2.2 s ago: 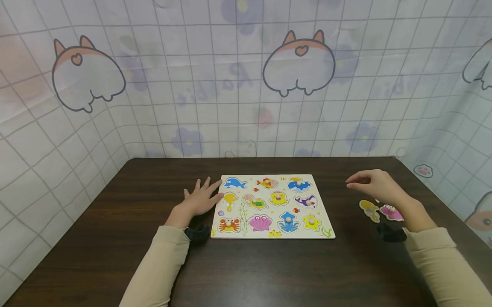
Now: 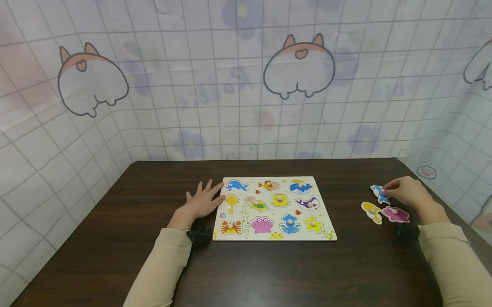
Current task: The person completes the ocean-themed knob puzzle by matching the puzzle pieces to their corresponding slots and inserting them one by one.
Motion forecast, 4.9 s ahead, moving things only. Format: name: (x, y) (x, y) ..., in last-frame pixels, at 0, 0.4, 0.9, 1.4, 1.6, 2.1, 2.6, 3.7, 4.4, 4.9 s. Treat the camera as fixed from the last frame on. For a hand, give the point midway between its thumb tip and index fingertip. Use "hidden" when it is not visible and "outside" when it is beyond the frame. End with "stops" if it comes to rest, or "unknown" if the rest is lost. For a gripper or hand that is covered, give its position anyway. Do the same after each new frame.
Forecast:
blue dolphin puzzle piece: (381, 194) (377, 189) (361, 180) (339, 174) (330, 174) (307, 175) (288, 177) (251, 179) (234, 184) (235, 186)
right hand: (378, 190) (373, 184) (357, 176) (334, 169) (325, 170) (303, 172) (285, 174) (250, 177) (233, 181) (232, 182)

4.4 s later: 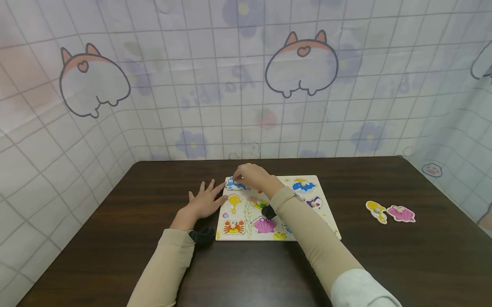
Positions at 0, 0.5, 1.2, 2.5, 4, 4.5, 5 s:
right hand: (235, 181) (235, 182) (236, 181) (268, 173) (351, 195) (366, 204) (370, 207)

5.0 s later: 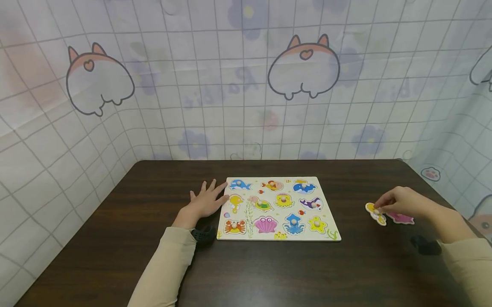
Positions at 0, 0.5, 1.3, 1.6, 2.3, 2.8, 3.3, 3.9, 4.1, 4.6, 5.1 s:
yellow seahorse puzzle piece: (376, 213) (375, 213) (350, 197) (339, 194) (304, 191) (278, 191) (259, 194) (237, 200) stops
right hand: (370, 208) (369, 211) (345, 196) (335, 193) (301, 192) (275, 189) (257, 192) (237, 196) (234, 199) stops

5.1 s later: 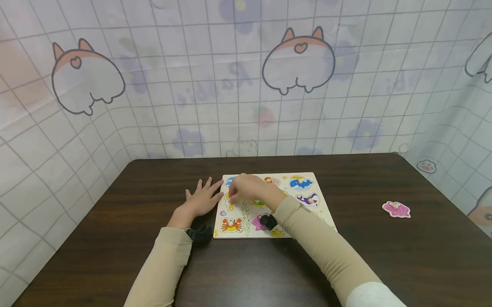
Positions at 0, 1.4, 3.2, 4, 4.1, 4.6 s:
right hand: (230, 199) (285, 180) (376, 190) (388, 204) stops

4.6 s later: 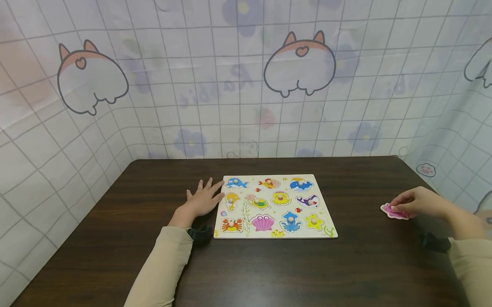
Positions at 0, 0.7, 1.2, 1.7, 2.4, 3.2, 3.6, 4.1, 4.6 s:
pink shell puzzle piece: (395, 211) (381, 198) (358, 195) (333, 198) (299, 202) (274, 213) (266, 218) (264, 223) (262, 223)
right hand: (386, 206) (371, 195) (350, 192) (325, 196) (294, 201) (271, 210) (264, 214) (260, 217) (258, 218)

